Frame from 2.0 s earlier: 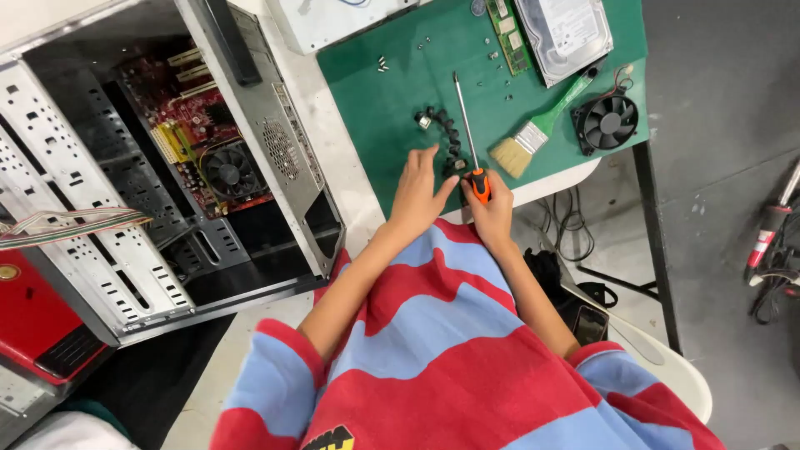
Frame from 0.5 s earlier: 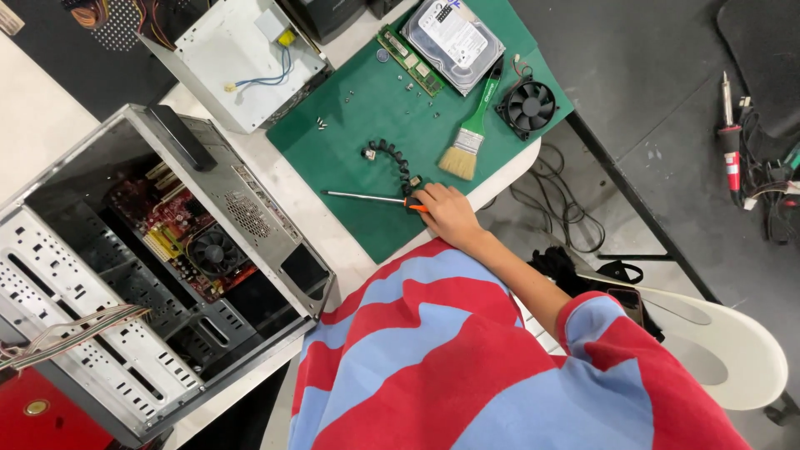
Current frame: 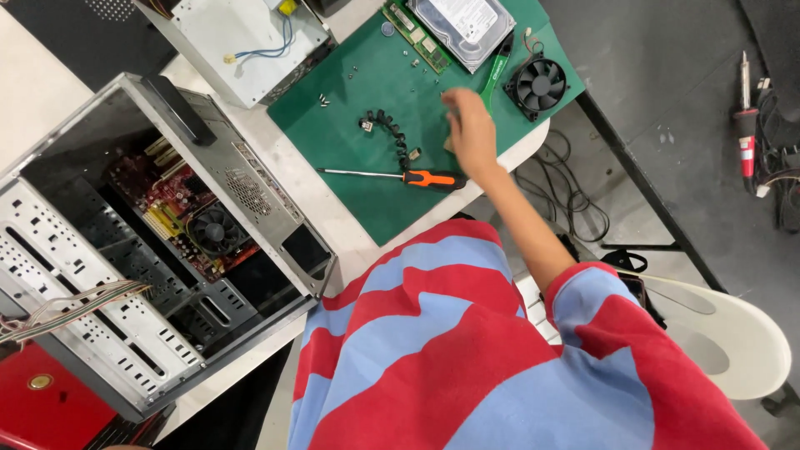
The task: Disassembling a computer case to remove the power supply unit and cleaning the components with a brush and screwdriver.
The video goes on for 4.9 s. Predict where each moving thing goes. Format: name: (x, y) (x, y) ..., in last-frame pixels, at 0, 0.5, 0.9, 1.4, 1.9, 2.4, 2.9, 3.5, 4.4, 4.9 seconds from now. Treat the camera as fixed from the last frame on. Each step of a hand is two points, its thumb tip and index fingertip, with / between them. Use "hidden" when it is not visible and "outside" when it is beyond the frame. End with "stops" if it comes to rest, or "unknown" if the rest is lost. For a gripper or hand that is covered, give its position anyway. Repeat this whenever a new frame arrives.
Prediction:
orange and black screwdriver: (406, 177) (406, 177) (406, 177) (406, 177) (406, 177) (406, 177) (406, 177) (401, 181) (295, 384) (264, 395)
small metal screw: hidden hidden hidden hidden hidden (375, 209) (381, 224) (315, 310) (96, 388) (101, 384)
right hand: (444, 120)/(440, 107) (453, 91)/(443, 93) (440, 97)/(441, 93) (433, 99)/(434, 93) (433, 94)/(434, 99) (377, 211)/(376, 204) (384, 231)/(377, 220) (429, 195)/(430, 178) (316, 408)/(334, 385) (284, 403)/(296, 389)

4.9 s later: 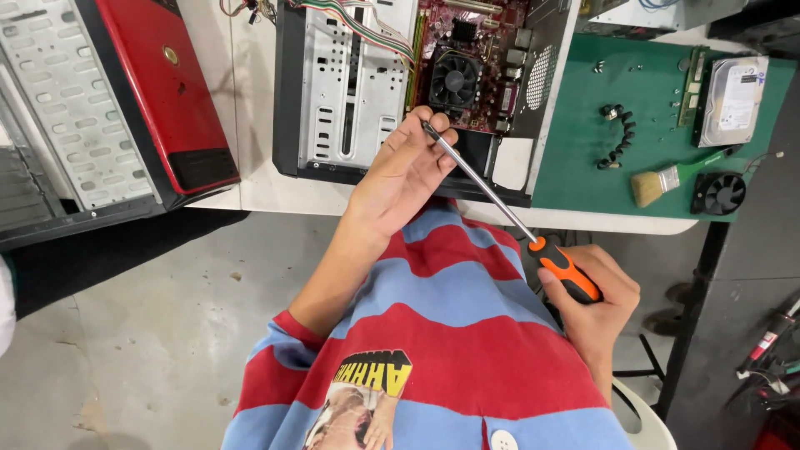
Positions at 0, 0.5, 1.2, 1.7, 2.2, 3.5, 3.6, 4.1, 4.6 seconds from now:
orange and black screwdriver: (538, 244) (541, 235) (571, 209) (589, 193) (602, 190) (560, 183) (553, 186) (547, 192) (550, 204)
small metal screw: (422, 122) (426, 109) (454, 91) (463, 85) (470, 77) (443, 140) (444, 141) (431, 150) (440, 159)
left hand: (415, 118)/(429, 116) (420, 106)/(428, 105) (448, 88)/(455, 81) (456, 87)/(468, 83) (463, 82)/(473, 71) (437, 142)/(445, 139) (435, 137)/(444, 140) (431, 145)/(432, 141) (438, 159)/(443, 159)
right hand: (540, 262)/(551, 259) (542, 250)/(562, 248) (576, 218)/(607, 208) (595, 200)/(632, 191) (611, 196)/(648, 187) (570, 197)/(583, 175) (563, 197)/(578, 174) (553, 202)/(563, 183) (550, 215)/(564, 194)

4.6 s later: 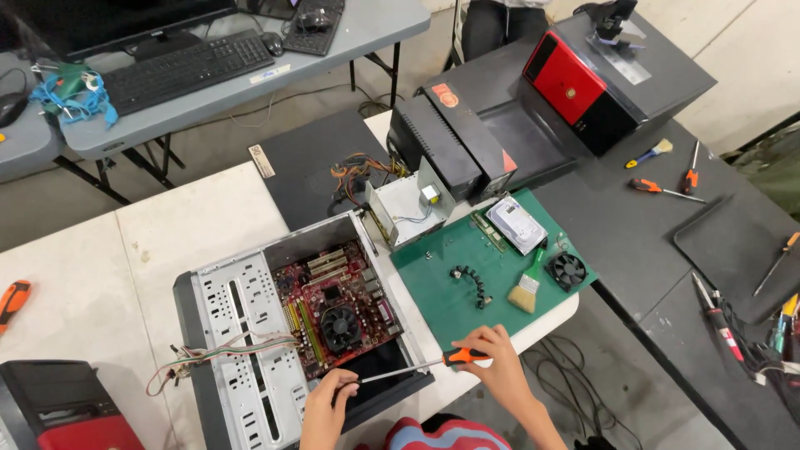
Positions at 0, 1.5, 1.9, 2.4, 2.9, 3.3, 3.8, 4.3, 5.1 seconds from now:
orange and black screwdriver: (446, 360) (427, 302) (404, 305) (388, 313) (385, 319) (384, 315) (387, 322) (424, 306) (462, 308)
small metal screw: (356, 381) (377, 342) (375, 336) hidden hidden hidden hidden (381, 327) (356, 308)
left hand: (354, 382)/(358, 380) (366, 369)/(336, 339) (371, 369)/(345, 348) (393, 368)/(366, 350) (392, 369)/(371, 354) (392, 367)/(370, 354) (393, 367)/(374, 355) (434, 356)/(436, 357) (335, 306)/(349, 295)
right hand: (455, 367)/(451, 346) (445, 299)/(436, 289) (417, 289)/(409, 293) (395, 296)/(393, 304) (387, 298)/(389, 305) (388, 295)/(387, 301) (386, 308)/(387, 311) (439, 300)/(432, 297) (472, 320)/(477, 296)

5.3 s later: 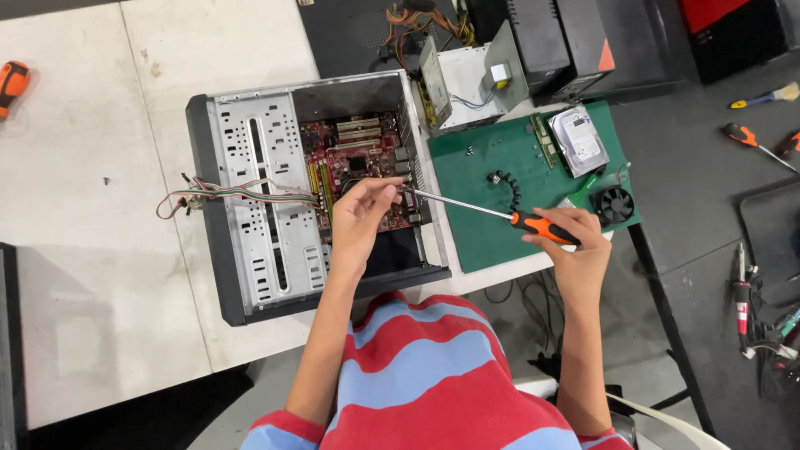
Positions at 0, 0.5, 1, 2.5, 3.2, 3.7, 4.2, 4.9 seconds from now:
orange and black screwdriver: (515, 219) (502, 213) (454, 210) (427, 208) (422, 209) stops
small metal screw: (402, 188) (388, 188) (389, 231) hidden hidden hidden hidden hidden
left hand: (391, 187)/(400, 178) (383, 185)/(390, 176) (382, 234)/(366, 213) (386, 251)/(367, 216) stops
right hand: (520, 236)/(538, 212) (508, 228)/(525, 202) (474, 214)/(464, 197) (434, 202)/(430, 200) (427, 198)/(426, 198) (423, 194)/(424, 199) (432, 212)/(423, 196) (442, 216)/(411, 192)

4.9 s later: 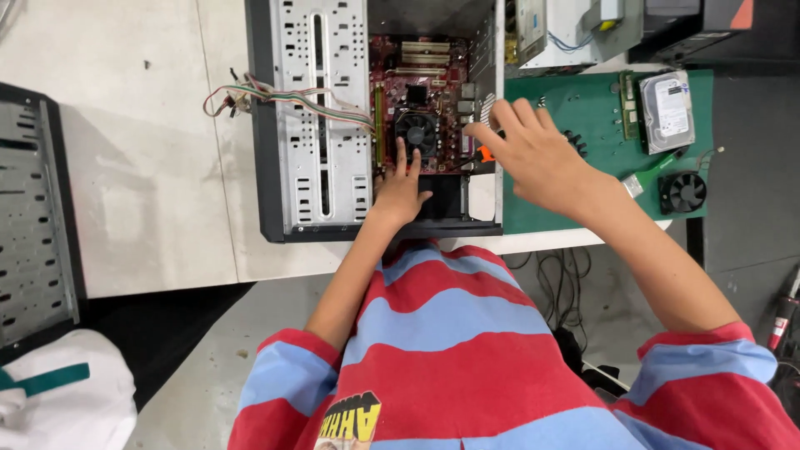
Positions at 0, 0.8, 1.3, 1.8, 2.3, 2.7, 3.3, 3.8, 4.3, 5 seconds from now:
orange and black screwdriver: (485, 154) (482, 171) (488, 160) (493, 152) (496, 158) (488, 156) (489, 157) (486, 156) (476, 161) (475, 154)
right hand: (508, 165)/(483, 131) (480, 177)/(471, 150) (470, 152)/(500, 121) (480, 160)/(493, 117) (498, 167)/(487, 143) (480, 164)/(488, 136) (512, 158)/(505, 155) (524, 151)/(510, 148) (506, 165)/(511, 180) (484, 152)/(511, 156)

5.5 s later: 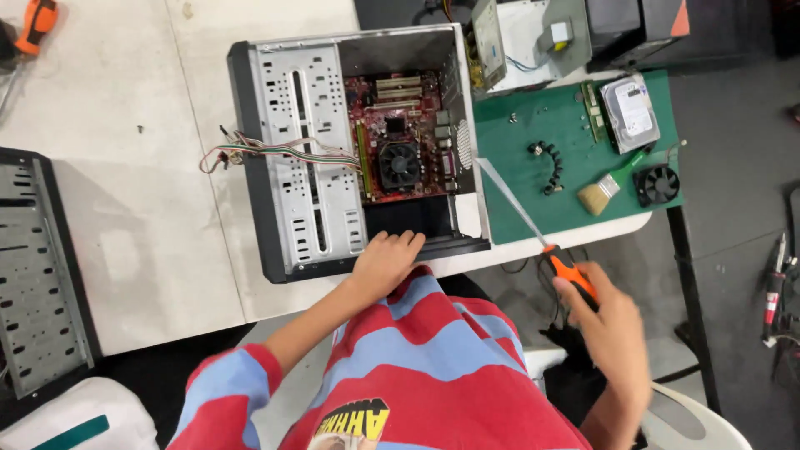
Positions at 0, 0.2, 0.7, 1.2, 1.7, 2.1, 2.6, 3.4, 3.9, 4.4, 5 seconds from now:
orange and black screwdriver: (551, 252) (558, 259) (531, 200) stops
small metal screw: hidden hidden hidden hidden hidden hidden hidden (605, 142) (602, 162) (512, 251) (513, 254)
left hand: (423, 266)/(416, 246) (422, 266)/(416, 244) (464, 267)/(446, 250) (459, 269)/(428, 245) (457, 271)/(428, 248) (470, 275)/(441, 248) (479, 202)/(477, 189) (472, 227)/(466, 222) (486, 216)/(482, 209) (502, 245)/(508, 240) (501, 245)/(508, 246)
right hand: (556, 283)/(563, 284) (544, 275)/(550, 278) (511, 223)/(528, 223) (617, 174)/(619, 170) (589, 137)/(597, 121) (590, 144)/(598, 132) (512, 170)/(533, 153) (596, 144)/(617, 136) (592, 157)/(614, 149) (521, 246)/(553, 226) (523, 256)/(604, 204)

